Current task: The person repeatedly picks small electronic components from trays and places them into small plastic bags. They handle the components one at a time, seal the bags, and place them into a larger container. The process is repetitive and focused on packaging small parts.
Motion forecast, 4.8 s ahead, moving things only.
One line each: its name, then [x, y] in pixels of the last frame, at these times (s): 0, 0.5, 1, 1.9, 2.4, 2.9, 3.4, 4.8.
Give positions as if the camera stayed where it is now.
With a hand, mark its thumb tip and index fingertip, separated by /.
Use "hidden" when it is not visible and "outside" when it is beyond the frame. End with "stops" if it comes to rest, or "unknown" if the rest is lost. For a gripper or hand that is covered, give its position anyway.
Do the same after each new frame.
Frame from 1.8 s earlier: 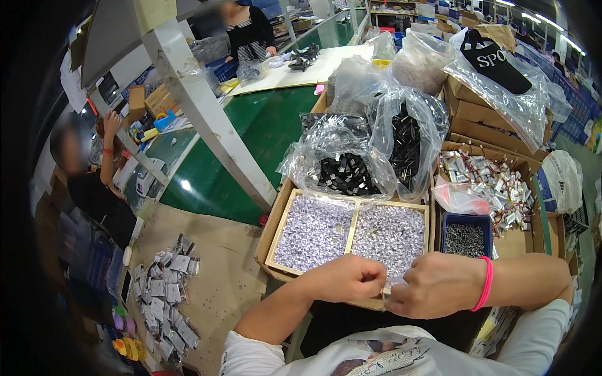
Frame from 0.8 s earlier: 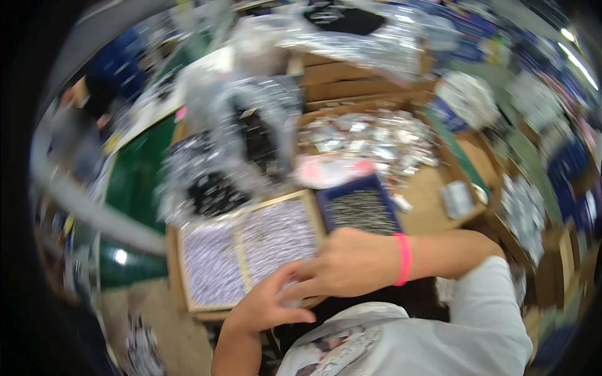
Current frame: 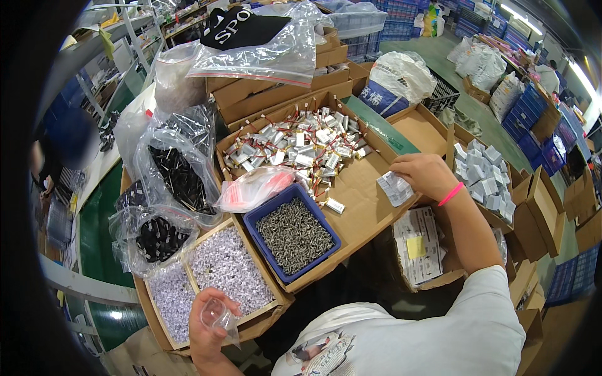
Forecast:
small clear zip bag: [220, 320] [213, 324] [207, 329] [226, 303] [225, 298] [245, 298] [213, 305] [220, 289]
folded paper leaflet: [395, 186] [324, 214] [199, 321] [224, 301] [224, 297] [243, 302] [215, 310] [223, 293]
silver battery with red wires: [334, 205] [334, 205] [334, 205] [334, 205] [334, 205] [334, 205] [333, 202] [309, 237]
left hand: [223, 333]/[220, 292] [222, 342]/[220, 294] [216, 357]/[223, 295] [208, 290]/[211, 251] [239, 300]/[226, 266] [207, 303]/[243, 272] [182, 303]/[212, 280] [233, 296]/[227, 271]
right hand: [401, 177]/[396, 171] [332, 194]/[325, 188] [201, 294]/[191, 287] [215, 285]/[204, 285] [231, 294]/[215, 293] [286, 282]/[266, 268] [334, 207]/[334, 197] [318, 234]/[315, 221]

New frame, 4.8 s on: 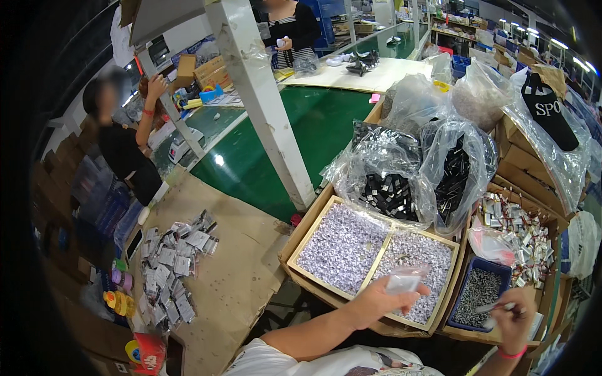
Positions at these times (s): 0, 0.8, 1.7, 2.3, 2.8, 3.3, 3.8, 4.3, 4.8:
small clear zip bag: [404, 280] [397, 293] [402, 289] [410, 292] [422, 296] [419, 302] [411, 289] [403, 293] [417, 299]
folded paper leaflet: [403, 284] [397, 292] [400, 292] [408, 294] [419, 299] [416, 303] [408, 292] [401, 294] [411, 298]
silver battery with red wires: [484, 308] [429, 298] [426, 291] [426, 296] [443, 303] [439, 310] [460, 296] [443, 283] [440, 287]
silver battery with red wires: [490, 322] [457, 308] hidden hidden hidden hidden [483, 304] [458, 277] hidden
left hand: [414, 296]/[421, 273] [408, 305]/[415, 287] [418, 306]/[416, 280] [425, 304]/[424, 279] [439, 313]/[439, 287] [430, 318]/[432, 286] [421, 311]/[423, 272] [408, 305]/[418, 279] [416, 304]/[423, 293]
right hand: [493, 312]/[503, 303] [433, 304]/[440, 295] [428, 301]/[435, 290] [434, 298]/[439, 293] [441, 304]/[454, 288] [431, 318]/[438, 305] [457, 304]/[465, 291] [435, 290]/[435, 273] [430, 294]/[435, 277]

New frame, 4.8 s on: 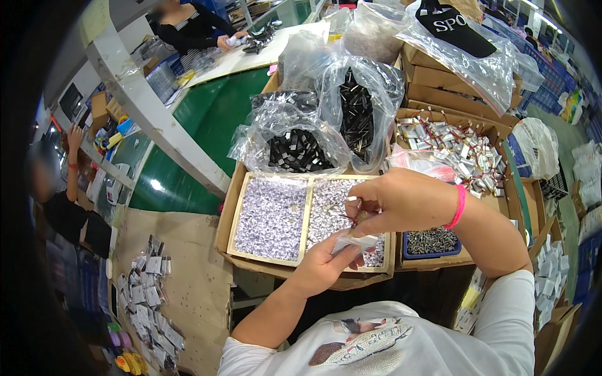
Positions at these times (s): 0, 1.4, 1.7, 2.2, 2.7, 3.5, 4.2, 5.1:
small clear zip bag: [355, 244] [311, 237] [309, 233] [312, 236] [301, 226] [325, 238] [315, 240] [326, 228]
folded paper leaflet: [353, 245] [315, 246] [311, 239] [324, 244] [311, 231] [329, 238] [323, 241] [336, 234]
silver battery with red wires: [358, 224] [301, 228] [301, 218] [308, 234] [300, 235] [326, 244] [323, 246] hidden
silver battery with red wires: hidden hidden hidden hidden [339, 180] [341, 201] [306, 235] [313, 225]
left hand: [358, 249]/[364, 236] [322, 231]/[327, 211] [321, 232]/[324, 210] [324, 235]/[335, 215] [313, 238]/[324, 214] [348, 247]/[347, 228] [341, 252]/[341, 225] [332, 235]/[337, 213]
right hand: [359, 234]/[361, 216] [330, 225]/[319, 214] [328, 216]/[322, 206] [339, 231]/[330, 223] [332, 186]/[324, 189] [318, 228]/[310, 212] [331, 231]/[321, 222] [334, 226]/[334, 214]

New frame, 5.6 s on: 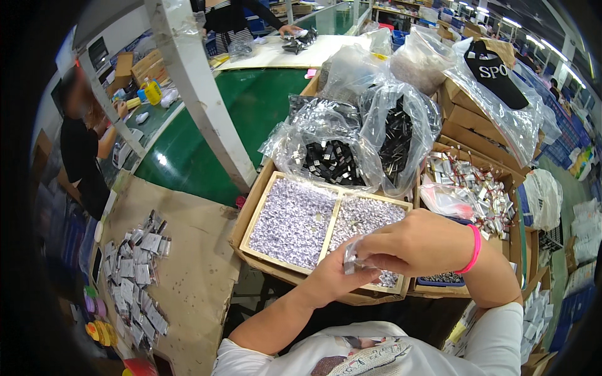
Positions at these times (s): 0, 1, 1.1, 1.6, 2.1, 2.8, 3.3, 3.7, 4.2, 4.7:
small clear zip bag: [354, 256] [248, 232] [252, 231] [288, 233] [327, 244] [360, 262] [351, 250] [354, 255] [361, 255] [340, 254]
folded paper leaflet: [325, 247] [252, 236] [256, 235] [293, 239] [326, 250] [341, 252] [352, 253] [352, 257] [367, 262] [345, 259]
silver battery with red wires: hidden [262, 244] [266, 244] [303, 249] [335, 258] [363, 268] [354, 263] [360, 269] [368, 276] [347, 274]
silver battery with red wires: [351, 256] [247, 236] [249, 235] [284, 240] [321, 249] hidden hidden hidden hidden hidden
left hand: [376, 273]/[376, 239] [275, 246]/[264, 220] [278, 247]/[269, 221] [315, 254]/[308, 225] [349, 262]/[344, 237] [375, 273]/[372, 251] [367, 271]/[372, 246] [363, 270]/[367, 238] [368, 259]/[380, 249] [346, 255]/[354, 249]
right hand: [378, 269]/[371, 256] [313, 218]/[314, 214] [311, 216]/[310, 212] [378, 242]/[372, 241] [385, 244]/[386, 237] [380, 254]/[383, 246] [375, 238]/[371, 224] [376, 244]/[371, 241] [422, 243]/[419, 236] [479, 205]/[477, 203]

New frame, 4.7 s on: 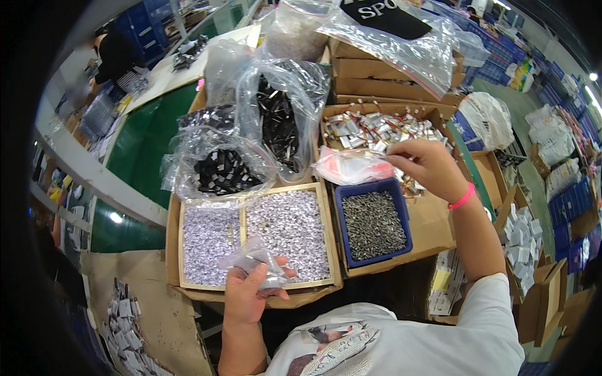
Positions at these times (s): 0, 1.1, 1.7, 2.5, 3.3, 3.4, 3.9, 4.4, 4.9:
small clear zip bag: [256, 264] [219, 268] [231, 266] [292, 264] [267, 265] [266, 265] [253, 267] stops
folded paper leaflet: [263, 268] [224, 270] hidden hidden hidden hidden hidden hidden hidden
silver battery with red wires: [271, 282] [235, 282] hidden hidden hidden hidden hidden hidden hidden
black USB charging cable: hidden [239, 174] [233, 167] [291, 257] [266, 262] [267, 263] [256, 260] [265, 255] [259, 263]
left hand: [260, 264]/[270, 253] [225, 268]/[235, 257] [231, 267]/[236, 248] [309, 277]/[303, 251] [289, 268]/[288, 249] [289, 268]/[288, 249] [275, 260]/[273, 242] stops
right hand: [393, 160]/[393, 158] [245, 179]/[240, 171] [232, 174]/[234, 165] [303, 250]/[291, 244] [279, 260]/[257, 254] [279, 258]/[256, 252] [263, 263]/[236, 260] [271, 260]/[239, 258] [271, 260]/[237, 254]

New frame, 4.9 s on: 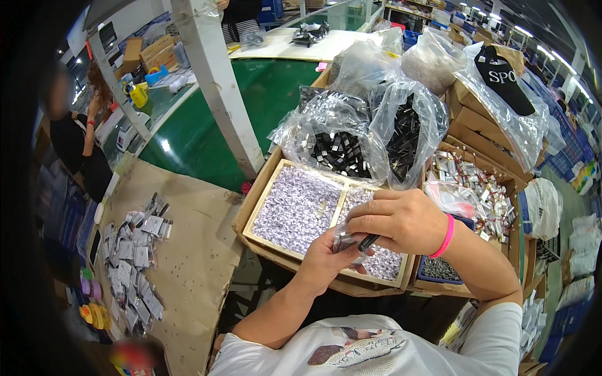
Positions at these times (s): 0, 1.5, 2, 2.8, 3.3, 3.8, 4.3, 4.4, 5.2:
small clear zip bag: [348, 241] [344, 230] [356, 239] [363, 236] [362, 244] [342, 239] [293, 224] [293, 226] [350, 234]
silver battery with red wires: hidden hidden hidden [363, 256] [365, 259] [345, 260] [300, 247] [300, 249] [357, 261]
black USB charging cable: [365, 242] [346, 240] [354, 248] [363, 242] [363, 245] [348, 240] [297, 228] [297, 229] [350, 235]
small black screwdriver: hidden [385, 187] [373, 198] [358, 223] [346, 246] [328, 235] [274, 220] [274, 222] hidden
left hand: [362, 246]/[365, 233] [367, 253]/[371, 237] [371, 263]/[377, 241] [366, 262]/[379, 234] [372, 264]/[381, 238] [340, 232]/[360, 228] [282, 216]/[307, 213] [279, 217]/[304, 215] [361, 247]/[367, 231]
right hand: [371, 243]/[354, 225] [380, 199]/[369, 181] [373, 190]/[361, 177] [369, 197]/[361, 193] [365, 228]/[354, 215] [347, 215]/[337, 205] [393, 227]/[392, 223] [406, 228]/[406, 225] [447, 242]/[449, 236]

